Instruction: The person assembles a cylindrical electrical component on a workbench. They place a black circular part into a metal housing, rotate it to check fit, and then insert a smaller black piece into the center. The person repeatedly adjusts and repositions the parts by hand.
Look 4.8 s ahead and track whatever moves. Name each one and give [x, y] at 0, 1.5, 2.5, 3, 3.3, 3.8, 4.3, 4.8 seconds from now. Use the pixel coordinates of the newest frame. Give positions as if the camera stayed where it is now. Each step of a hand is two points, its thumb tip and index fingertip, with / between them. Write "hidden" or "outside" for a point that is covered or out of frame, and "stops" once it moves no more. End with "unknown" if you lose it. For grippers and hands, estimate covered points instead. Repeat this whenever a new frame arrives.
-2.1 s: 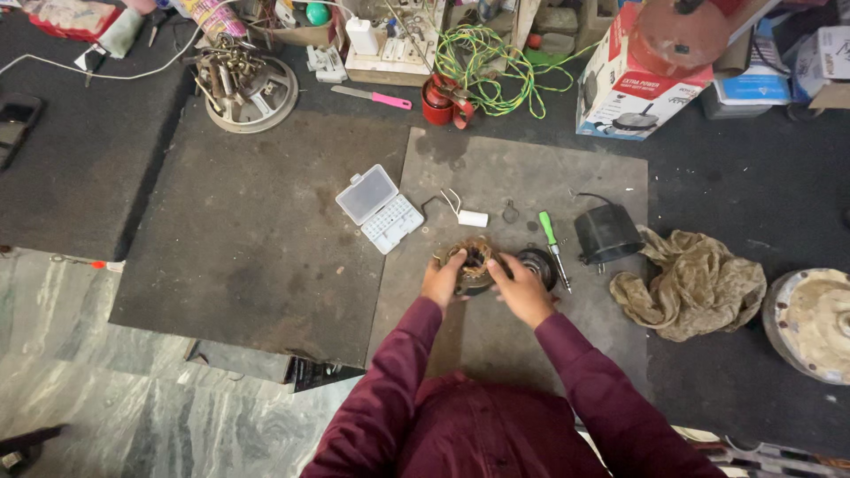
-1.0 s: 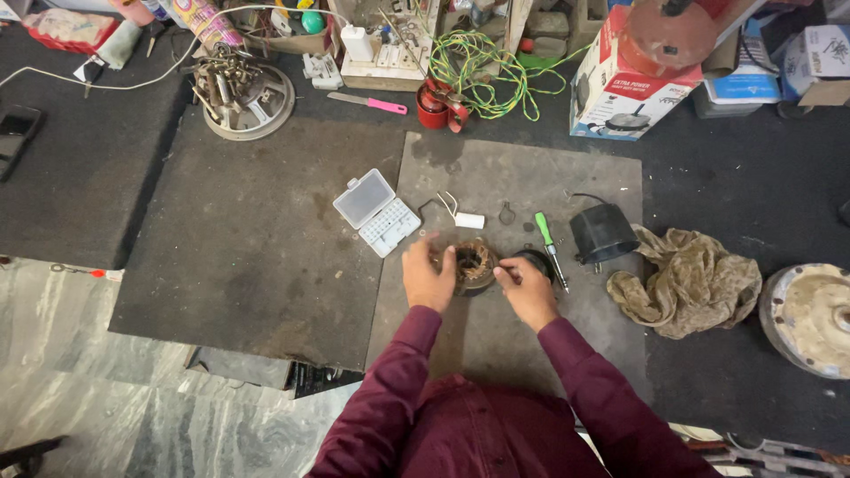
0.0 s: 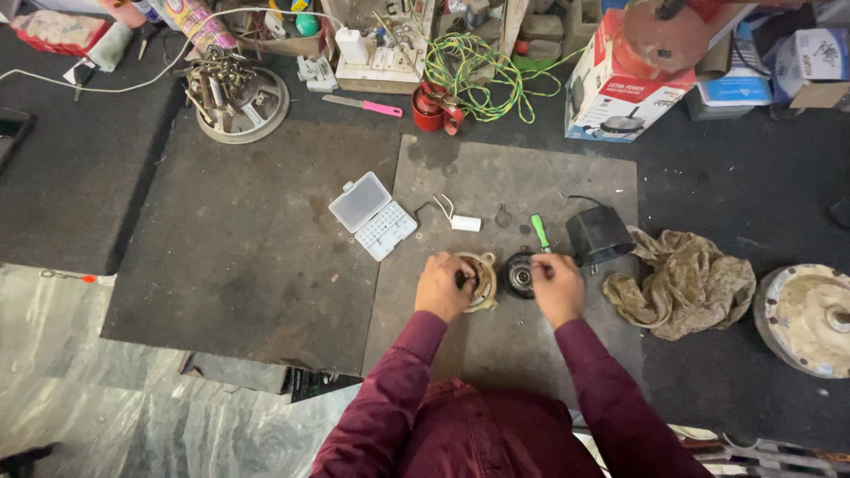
black round vented motor end cap: [523, 275] [523, 275] [522, 272] [517, 257] [511, 247] [489, 267] stops
left hand: [471, 282]/[469, 274] [471, 277]/[470, 266] [477, 279]/[464, 262] [487, 288]/[460, 239] [492, 295]/[465, 240] [485, 295]/[459, 239] [469, 298]/[462, 241] [475, 310]/[457, 238]
right hand: [537, 265]/[538, 257] [561, 265]/[596, 256] [534, 284]/[551, 268] [534, 273]/[540, 254] [525, 264]/[535, 233] [506, 281]/[513, 259] [481, 309]/[495, 261] [476, 296]/[497, 252]

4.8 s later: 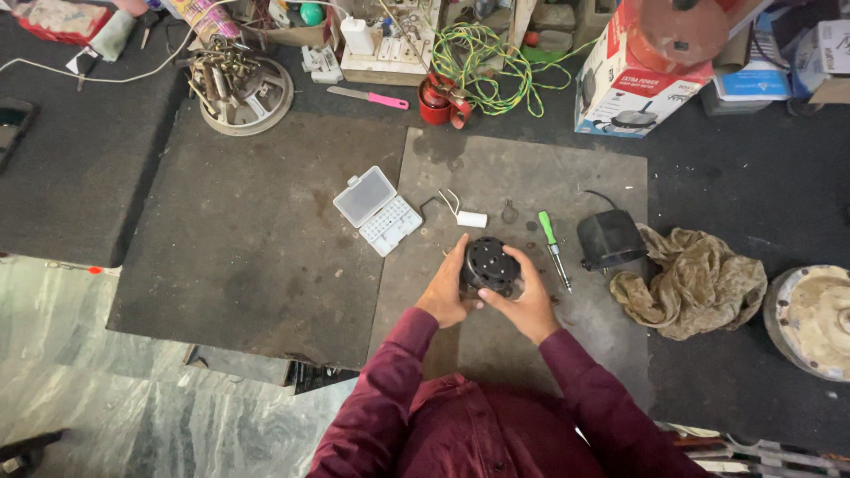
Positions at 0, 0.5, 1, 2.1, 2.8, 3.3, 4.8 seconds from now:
black round vented motor end cap: [491, 267] [491, 268] [484, 271] [483, 269] [492, 255] [497, 260] [479, 283]
left hand: [481, 307]/[464, 234] [475, 283]/[473, 243] [478, 267]/[468, 247] [468, 263]/[464, 240] [465, 264]/[462, 242] [479, 286]/[467, 234] [471, 276]/[466, 256]
right hand: [483, 293]/[505, 248] [483, 297]/[504, 250] [473, 303]/[499, 254] [479, 299]/[496, 251] [499, 272]/[509, 246] [493, 281]/[509, 241] [472, 316]/[492, 259]

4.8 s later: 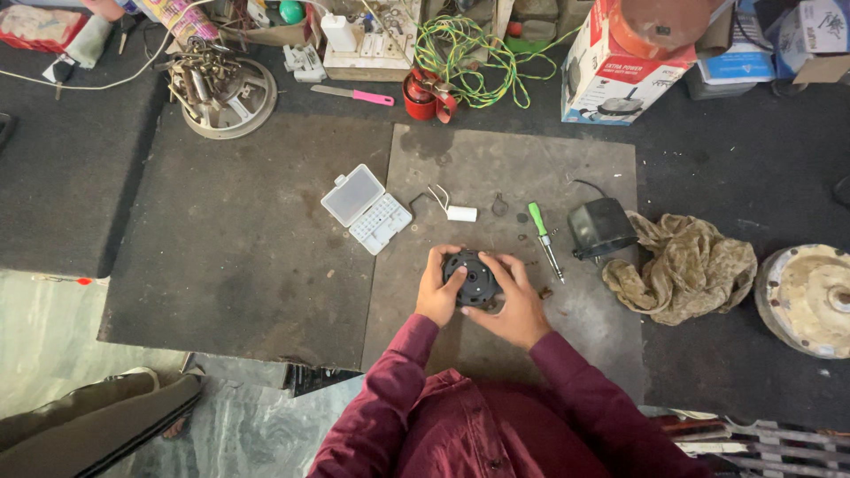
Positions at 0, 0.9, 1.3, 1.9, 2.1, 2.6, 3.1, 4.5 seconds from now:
motor housing with copper windings and beige flange: [469, 281] [469, 281] [470, 280] [469, 282] [472, 277] [468, 273] [471, 281] [492, 272]
black round vented motor end cap: [470, 279] [467, 283] [467, 283] [467, 282] [469, 278] [466, 289] [476, 295] [522, 269]
left hand: [464, 271]/[457, 252] [457, 288]/[458, 254] [455, 289]/[460, 253] [456, 288]/[462, 253] [459, 285]/[453, 244] [459, 284]/[448, 255] [469, 302]/[455, 265] [499, 298]/[479, 242]
right hand: [466, 312]/[483, 254] [464, 318]/[478, 267] [463, 314]/[477, 265] [480, 286]/[486, 259] [484, 275]/[487, 265] [480, 289]/[487, 265] [497, 284]/[492, 268] [514, 292]/[519, 242]

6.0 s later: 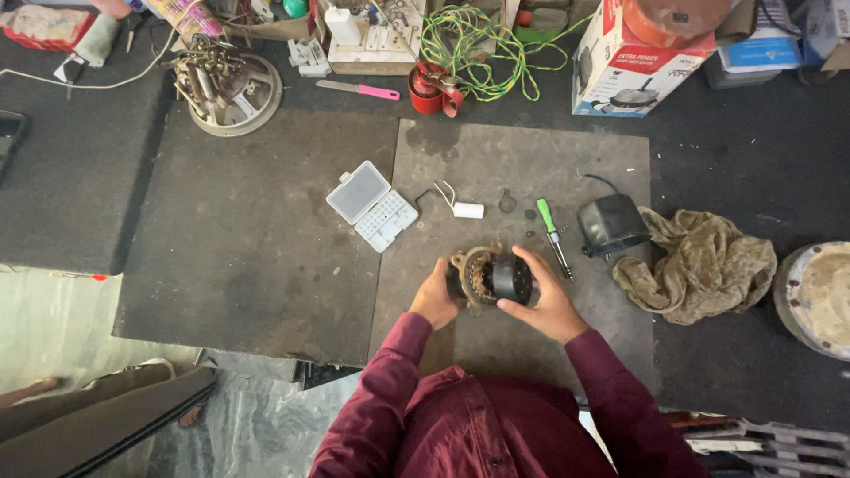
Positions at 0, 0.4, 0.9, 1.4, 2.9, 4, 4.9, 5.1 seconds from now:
black round vented motor end cap: [511, 278] [505, 280] [493, 278] [491, 275] [485, 275] [489, 288] stops
long thin metal bolt: hidden hidden hidden hidden hidden [547, 241] [500, 272] [498, 273]
left hand: [471, 302]/[457, 259] [466, 285]/[464, 252] [462, 282]/[462, 251] [463, 280]/[463, 251] [472, 288]/[464, 249] [480, 296]/[464, 258] [482, 286]/[473, 241] [482, 286]/[475, 242]
right hand: [502, 305]/[515, 247] [495, 307]/[507, 246] [486, 307]/[494, 246] [483, 302]/[492, 241] [476, 304]/[485, 245] [546, 257]/[547, 247] [503, 273]/[505, 267] [500, 274]/[502, 268]

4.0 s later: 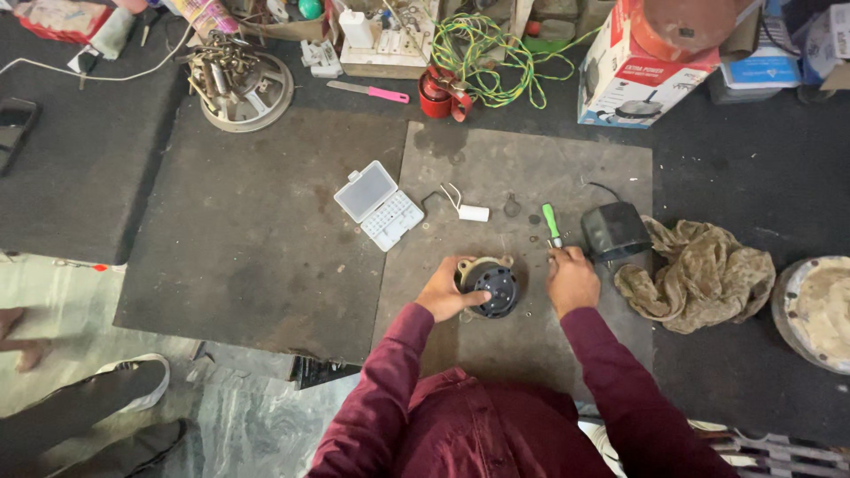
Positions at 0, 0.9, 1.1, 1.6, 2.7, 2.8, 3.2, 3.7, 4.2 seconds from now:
long thin metal bolt: [551, 247] [506, 275] [504, 276] [499, 284] [497, 286] [494, 280] [500, 278] [506, 276] [514, 276]
left hand: [484, 298]/[469, 260] [486, 289]/[479, 244] [486, 289]/[480, 245] [489, 289]/[480, 245] [488, 289]/[469, 260] [488, 289]/[471, 266] [490, 290]/[472, 263] [502, 288]/[483, 266] [479, 273]/[486, 260]
right hand: [551, 262]/[551, 253] [509, 276]/[511, 270] [506, 277]/[509, 271] [497, 291]/[493, 275] [493, 283]/[495, 278] [498, 277]/[499, 272] [496, 284]/[495, 276] [517, 276]/[518, 271] [530, 275]/[522, 271]

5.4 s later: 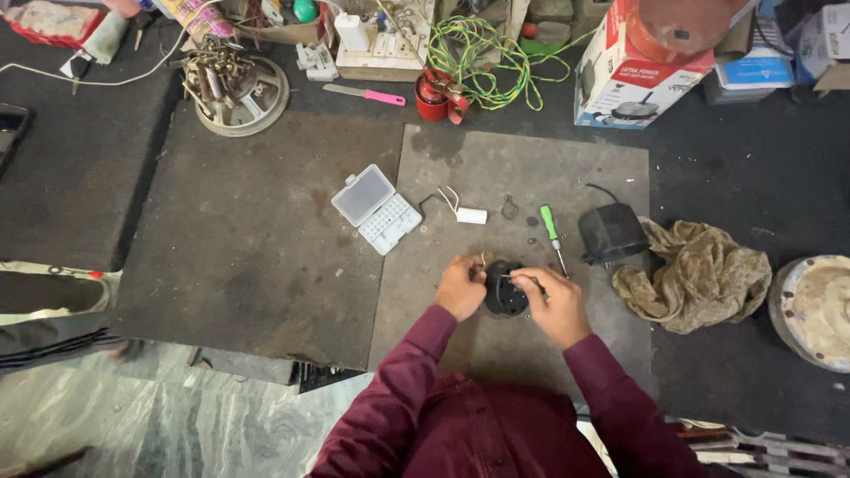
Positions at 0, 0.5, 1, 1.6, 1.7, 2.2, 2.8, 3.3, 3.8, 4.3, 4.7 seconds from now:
motor housing with copper windings and beige flange: [493, 275] [486, 275] [487, 276] [488, 275] [489, 274] [488, 279] [506, 285] [506, 285] [527, 283] [530, 284] [519, 283]
black round vented motor end cap: [509, 292] [501, 290] [503, 289] [501, 295] [502, 296] [502, 300] [530, 286] [533, 284] [558, 279] hidden hidden
long thin metal bolt: [509, 276] [503, 278] hidden hidden hidden [508, 281] [538, 266] [542, 267] hidden hidden hidden
left hand: [480, 275]/[481, 263] [477, 276]/[477, 260] [480, 279]/[480, 260] [493, 289]/[483, 263] [496, 292]/[484, 263] [477, 281]/[483, 267] [516, 309]/[501, 259] [517, 310]/[488, 258] [534, 316]/[510, 256] [534, 314]/[517, 249] [528, 314]/[510, 256]
right hand: [521, 278]/[518, 273] [513, 280]/[511, 275] [509, 269]/[508, 263] [506, 277]/[513, 249] [506, 280]/[505, 254] [508, 286]/[508, 280] [543, 267]/[538, 266] [544, 268]/[539, 260] [566, 261]/[554, 258] [549, 280]/[537, 264] [551, 282]/[543, 269]

